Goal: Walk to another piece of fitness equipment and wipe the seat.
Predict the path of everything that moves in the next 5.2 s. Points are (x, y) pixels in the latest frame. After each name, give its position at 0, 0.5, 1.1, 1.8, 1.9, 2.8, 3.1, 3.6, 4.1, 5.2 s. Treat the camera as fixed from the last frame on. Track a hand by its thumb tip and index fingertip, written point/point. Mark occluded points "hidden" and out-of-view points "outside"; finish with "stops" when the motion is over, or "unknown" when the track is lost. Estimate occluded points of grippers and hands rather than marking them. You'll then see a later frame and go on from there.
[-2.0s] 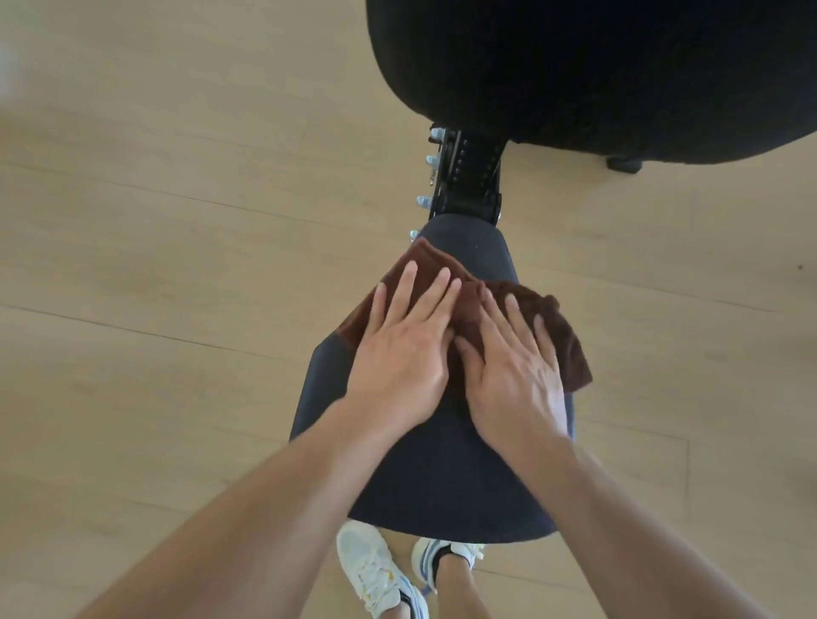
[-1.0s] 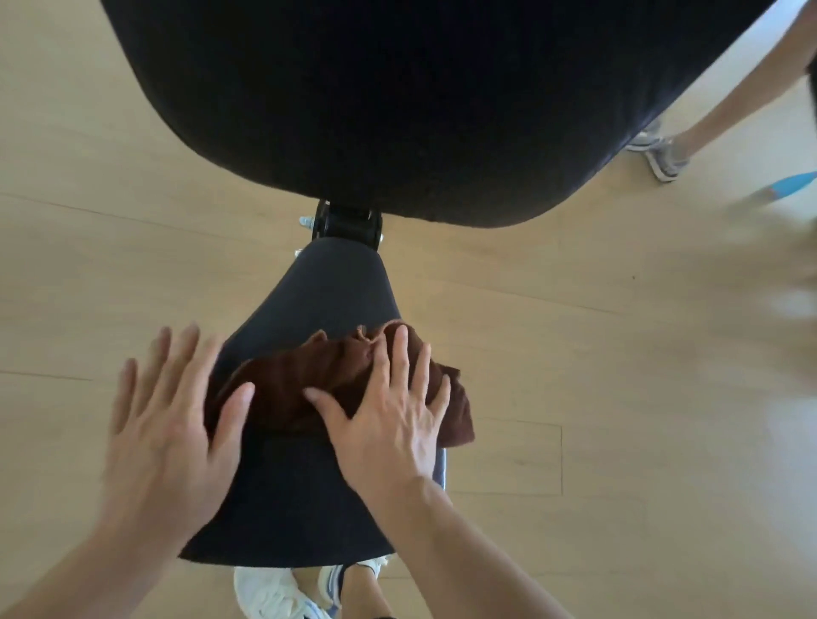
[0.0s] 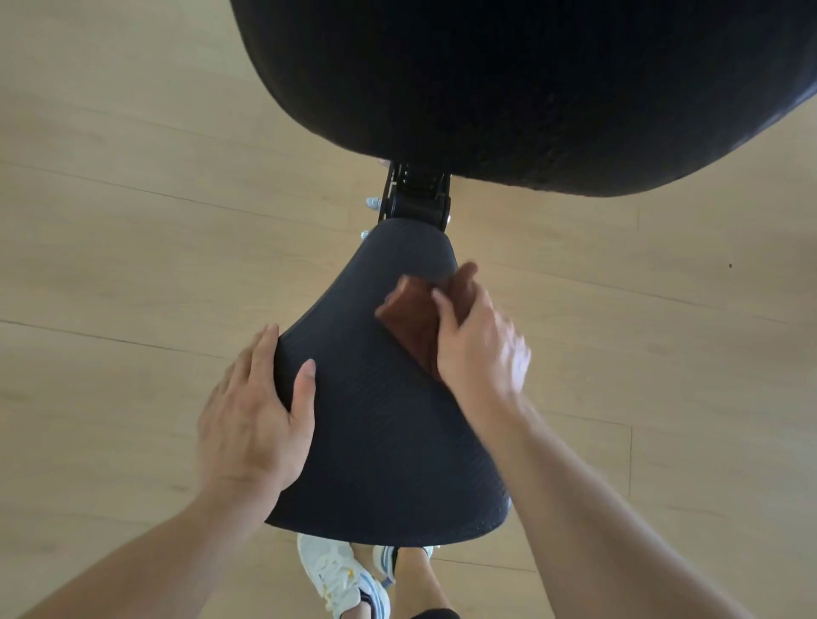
brown towel: (428, 319) (460, 429) (388, 467) (378, 367) (375, 408) (209, 479) (244, 448) (463, 473) (462, 393) (363, 272)
left hand: (304, 362)/(271, 327) (300, 364)/(272, 329) (294, 364)/(272, 331) (284, 363)/(270, 329) (284, 366)/(272, 332) (99, 501)/(115, 476) (75, 505)/(105, 472) (257, 379)/(243, 347) (286, 370)/(254, 351) (286, 372)/(251, 348)
right hand: (438, 286)/(464, 289) (464, 433)/(482, 356) (329, 527)/(366, 433) (352, 391)/(358, 327) (342, 473)/(348, 397) (161, 424)/(213, 428) (240, 538)/(212, 478) (446, 522)/(479, 444) (500, 314)/(488, 333) (329, 250)/(342, 248)

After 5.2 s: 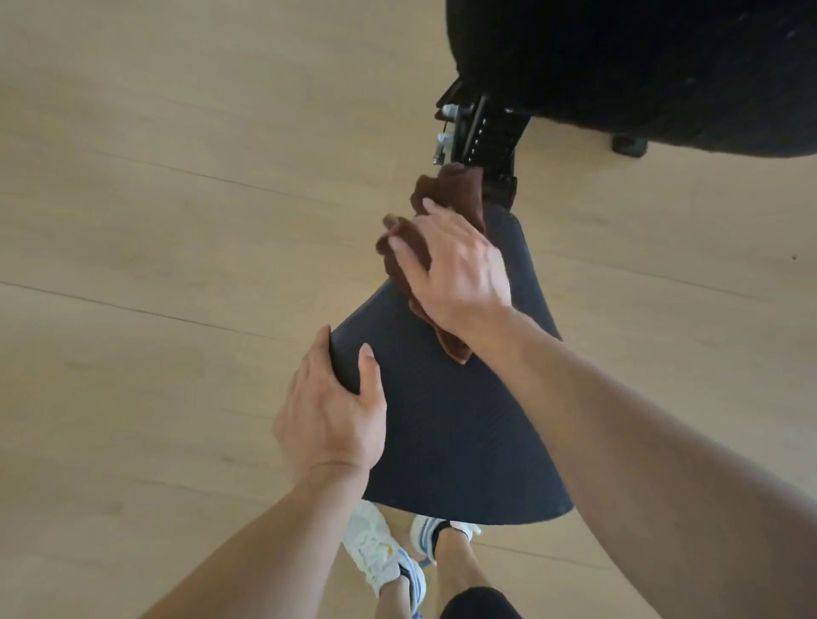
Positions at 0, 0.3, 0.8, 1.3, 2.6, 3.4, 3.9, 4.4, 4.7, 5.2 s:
brown towel: (437, 249) (401, 310) (328, 414) (531, 481) (526, 426) (502, 252) (438, 276) (359, 407) (456, 430) (550, 413)
left hand: (361, 346)/(323, 323) (302, 355)/(277, 329) (205, 449)/(196, 420) (384, 357)/(336, 322) (385, 356)/(336, 320) (390, 354)/(341, 318) (320, 353)/(303, 333) (236, 570)/(247, 559) (328, 524)/(339, 509) (384, 541)/(400, 544)
right hand: (407, 225)/(415, 224) (337, 271)/(366, 276) (295, 518)/(299, 478) (594, 502)/(564, 443) (626, 508)/(629, 447) (520, 203)/(520, 193) (376, 250)/(384, 257) (329, 480)/(318, 484) (461, 500)/(424, 470) (571, 357)/(568, 309)

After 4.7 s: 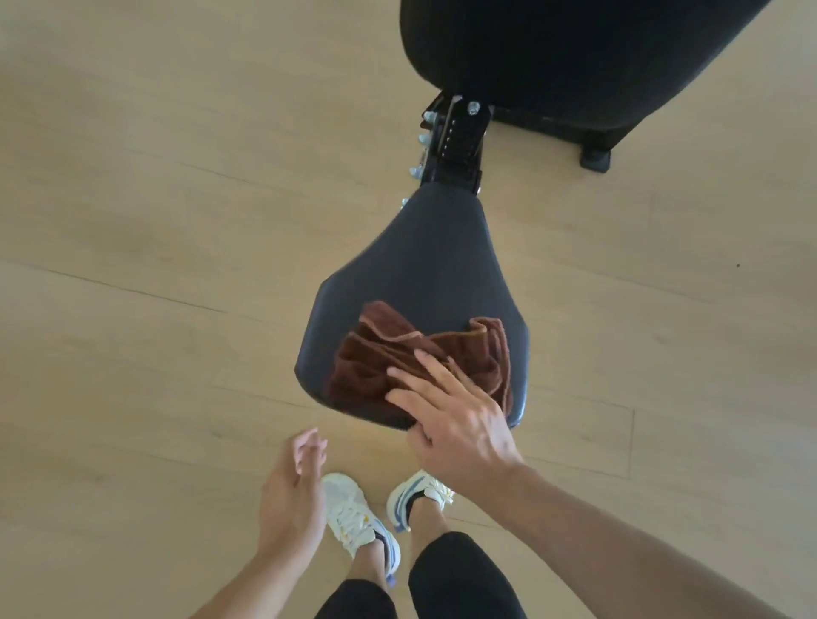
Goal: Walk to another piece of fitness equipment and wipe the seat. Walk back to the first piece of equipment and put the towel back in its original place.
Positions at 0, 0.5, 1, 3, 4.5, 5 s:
brown towel: (421, 361) (499, 356) (509, 299) (480, 538) hidden outside
left hand: (314, 435)/(323, 429) (359, 459)/(373, 463) (309, 423)/(307, 411) (461, 527)/(482, 535) outside outside
right hand: (422, 414)/(394, 391) (515, 307)/(516, 272) (472, 311)/(469, 269) (509, 606)/(478, 543) unknown

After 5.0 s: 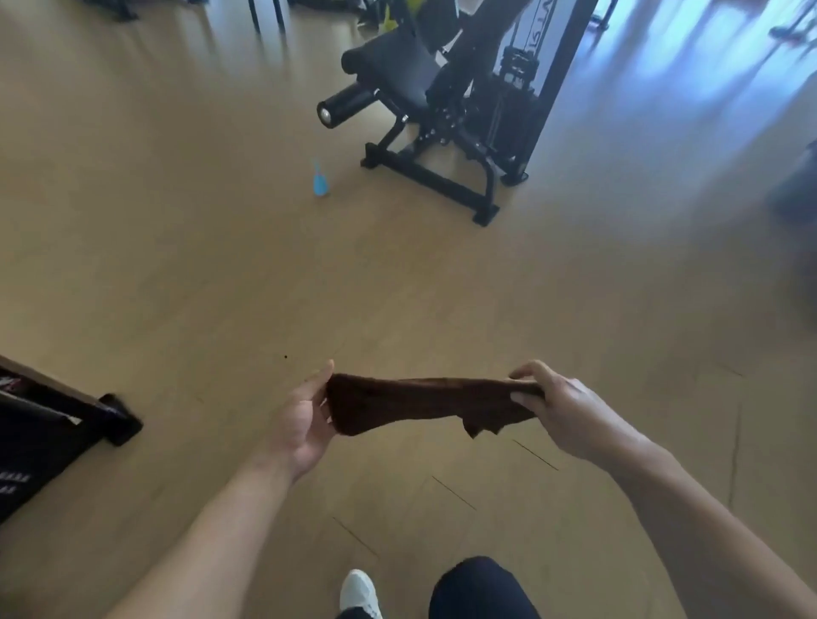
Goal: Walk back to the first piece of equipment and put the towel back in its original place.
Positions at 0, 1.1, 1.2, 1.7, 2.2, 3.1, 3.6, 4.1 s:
brown towel: (431, 401) (482, 145) (486, 130) (516, 90) (535, 64) (550, 33) (549, 81) (521, 117)
left hand: (336, 370)/(335, 377) (447, 119)/(446, 115) (456, 106)/(454, 101) (487, 68)/(483, 66) (536, 53)/(532, 54) (551, 42)/(545, 59) (541, 84)/(527, 93) (512, 121)/(507, 121)
right hand: (517, 390)/(510, 386) (528, 166)/(526, 161) (526, 156)/(530, 153) (544, 104)/(549, 105) (533, 61)/(527, 69) (564, 15)/(557, 9) (569, 73)/(558, 74) (535, 110)/(537, 111)

